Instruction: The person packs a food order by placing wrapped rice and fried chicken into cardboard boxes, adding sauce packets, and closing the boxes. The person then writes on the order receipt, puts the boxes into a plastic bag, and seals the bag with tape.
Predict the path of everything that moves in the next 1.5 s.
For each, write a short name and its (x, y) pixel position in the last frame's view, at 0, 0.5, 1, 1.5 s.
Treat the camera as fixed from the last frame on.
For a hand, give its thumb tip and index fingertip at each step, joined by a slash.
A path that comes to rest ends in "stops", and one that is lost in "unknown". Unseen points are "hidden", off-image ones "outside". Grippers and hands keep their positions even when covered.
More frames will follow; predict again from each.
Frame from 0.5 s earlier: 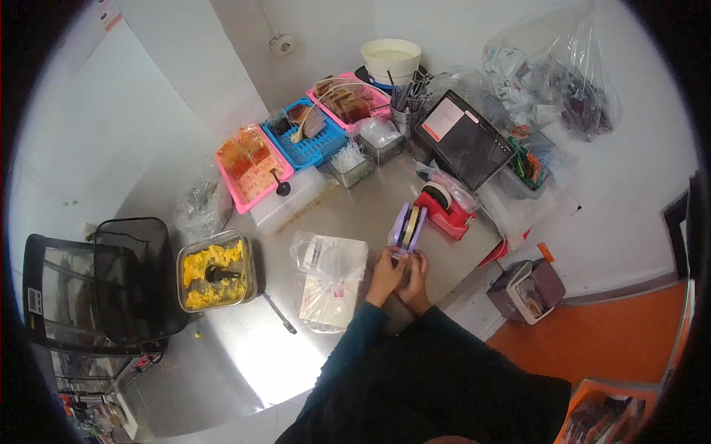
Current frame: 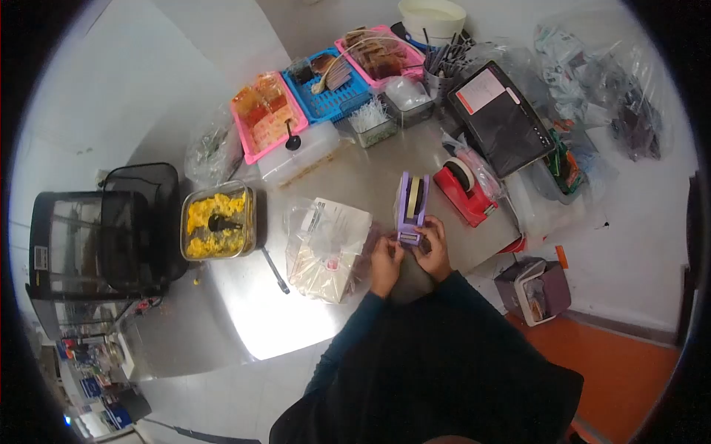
left hand: (398, 245)/(395, 246) (408, 228)/(384, 211) (405, 260)/(392, 247) (381, 266)/(365, 260)
right hand: (413, 247)/(417, 229) (416, 246)/(418, 228) (443, 199)/(452, 178) (452, 129)/(465, 113)

